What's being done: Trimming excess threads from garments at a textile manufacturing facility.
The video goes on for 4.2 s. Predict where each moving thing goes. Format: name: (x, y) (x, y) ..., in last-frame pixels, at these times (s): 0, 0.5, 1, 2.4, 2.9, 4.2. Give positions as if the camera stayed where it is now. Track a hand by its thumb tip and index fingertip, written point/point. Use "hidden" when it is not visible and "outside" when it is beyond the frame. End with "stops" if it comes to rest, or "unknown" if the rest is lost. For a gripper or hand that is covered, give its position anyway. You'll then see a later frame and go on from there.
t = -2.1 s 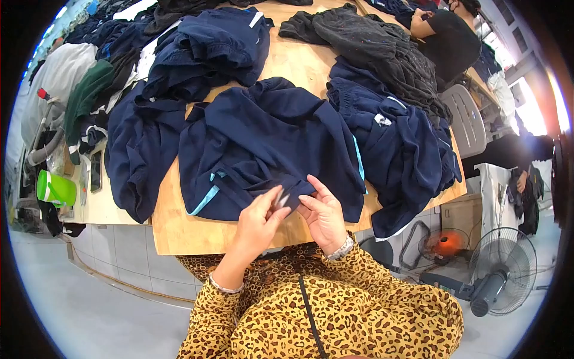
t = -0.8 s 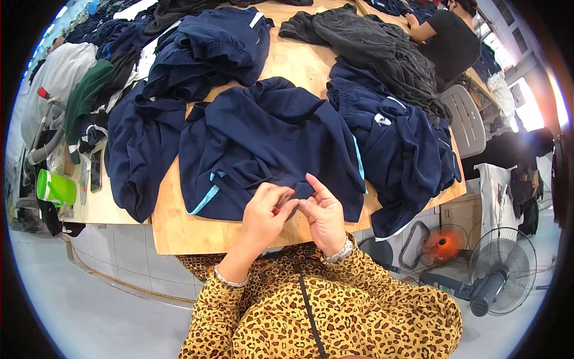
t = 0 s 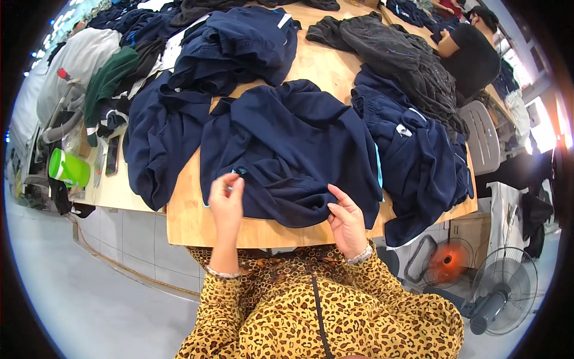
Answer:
navy track pants with light blue stripes: (289, 153) (289, 152) (289, 152) (301, 143) (297, 143) (294, 143)
small metal thread snips: (229, 189) (231, 191) (263, 197) (291, 201) (275, 203) (286, 190)
left hand: (240, 179)/(236, 176) (234, 173)/(236, 173) (283, 193)/(286, 191) (308, 202)/(300, 183) (297, 203)/(294, 193) (295, 198)/(282, 182)
right hand: (330, 205)/(330, 183) (338, 193)/(336, 181) (292, 198)/(286, 187) (325, 181)/(318, 170) (322, 182)/(331, 160) (303, 186)/(304, 165)

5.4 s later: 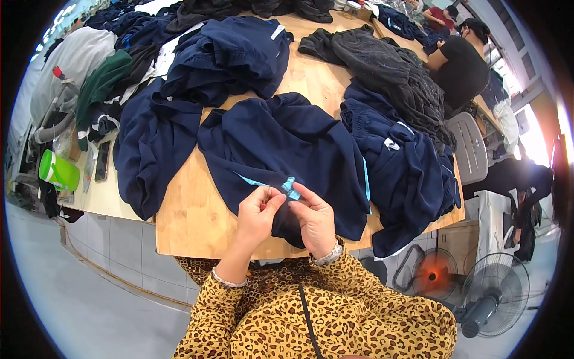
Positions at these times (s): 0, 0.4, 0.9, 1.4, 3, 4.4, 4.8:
small metal thread snips: (264, 206) (264, 205) (268, 209) (267, 203) (277, 206) stops
left hand: (282, 196)/(279, 197) (283, 197)/(280, 198) (284, 204)/(278, 206) (278, 211)/(266, 188) (284, 213)/(272, 196) (287, 215)/(277, 200) (283, 214)/(271, 198)
right hand: (293, 203)/(293, 183) (295, 203)/(297, 183) (289, 212)/(285, 199) (294, 199)/(290, 197) (303, 199)/(301, 197) (295, 203)/(296, 185) (297, 201)/(298, 184)

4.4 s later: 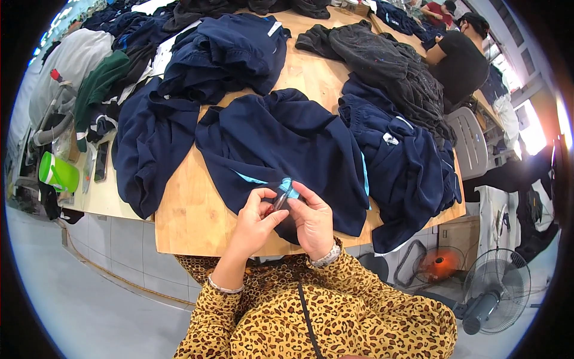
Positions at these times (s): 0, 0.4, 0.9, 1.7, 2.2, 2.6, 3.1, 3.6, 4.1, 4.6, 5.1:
navy track pants with light blue stripes: (283, 153) (282, 152) (283, 152) (283, 154) (282, 154) (283, 154) (285, 160) (285, 161) (285, 163) (272, 166) (257, 162)
small metal thread snips: (278, 203) (273, 203) (254, 197) (263, 208) (245, 204) (247, 208) (249, 232) (273, 233) hidden hidden hidden
left hand: (285, 211)/(274, 197) (281, 211)/(269, 194) (272, 199)/(264, 180) (278, 206)/(268, 185) (265, 200)/(253, 182) (264, 208)/(266, 190) (268, 229)/(265, 225) (284, 226)/(282, 221) (233, 230)/(235, 231) (182, 242)/(181, 241) (172, 230)/(172, 224)
right hand: (292, 199)/(294, 181) (295, 197)/(295, 180) (293, 210)/(301, 175) (288, 207)/(284, 194) (287, 205)/(283, 193) (292, 217)/(291, 189) (319, 219)/(316, 207) (319, 220)/(322, 201) (338, 204)/(347, 187) (303, 225)/(302, 219) (274, 115)/(270, 113)

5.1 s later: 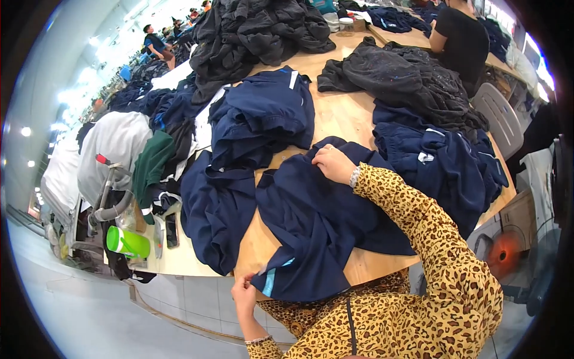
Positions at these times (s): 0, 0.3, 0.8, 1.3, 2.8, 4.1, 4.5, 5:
navy track pants with light blue stripes: (314, 211) (312, 222) (325, 222) (341, 204) (330, 227) (327, 225) stops
small metal thread snips: hidden hidden (247, 258) hidden (346, 242) (340, 243) (337, 243) (334, 238)
left hand: (248, 281)/(248, 276) (251, 244)/(249, 241) (260, 249)/(262, 252) (286, 245)/(279, 241) (355, 234)/(355, 239) (346, 230)/(345, 238) (342, 229)/(340, 237) (346, 232)/(346, 237)
right hand: (317, 166)/(314, 165) (272, 187)/(270, 180) (306, 172)/(305, 163) (329, 130)/(327, 132) (375, 237)/(371, 221) (372, 247)/(374, 242) (369, 243)/(368, 244) (364, 236)/(360, 215)

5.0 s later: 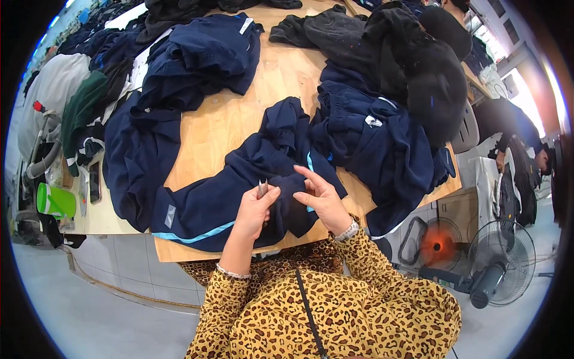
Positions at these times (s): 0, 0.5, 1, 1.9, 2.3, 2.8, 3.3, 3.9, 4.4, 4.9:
small metal thread snips: (263, 192) (265, 193) (267, 198) hidden hidden (280, 201) (284, 200) (267, 211) (244, 205) (251, 199)
left hand: (277, 187)/(277, 193) (280, 188)/(278, 190) (280, 199)/(285, 197) (286, 194)/(282, 195) (287, 198)/(280, 192) (284, 212)/(275, 192) (285, 210)/(279, 191) (276, 218)/(265, 205) (259, 204)/(258, 209) (268, 199)/(267, 203)
right hand: (297, 194)/(294, 170) (296, 198)/(291, 178) (289, 200)/(292, 183) (290, 200)/(290, 191) (292, 197)/(293, 193) (298, 189)/(298, 190) (298, 189)/(298, 190) (320, 168)/(317, 170) (302, 207)/(304, 204) (278, 212)/(279, 209)

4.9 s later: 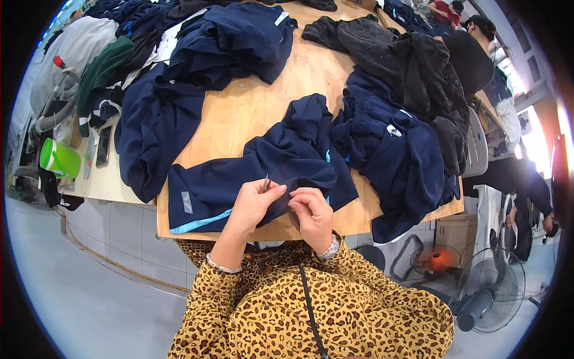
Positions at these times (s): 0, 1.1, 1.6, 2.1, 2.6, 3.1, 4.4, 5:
navy track pants with light blue stripes: (269, 169) (268, 168) (268, 169) (269, 170) (268, 176) (270, 180) (278, 173) (273, 166)
small metal thread snips: (266, 185) (267, 184) (272, 203) (280, 204) (251, 212) (272, 228) (246, 220) (180, 208)
left hand: (283, 187)/(282, 192) (281, 183)/(283, 190) (276, 213)/(267, 194) (279, 212)/(272, 194) (268, 214)/(260, 203) (286, 226)/(284, 219) (269, 226)/(262, 214) (190, 203)/(189, 197)
right hand: (291, 202)/(293, 199) (290, 198)/(290, 196) (292, 190)/(288, 191) (291, 193)/(287, 194) (358, 192)/(352, 193) (307, 222)/(301, 225) (333, 205)/(325, 213) (284, 211)/(287, 205)

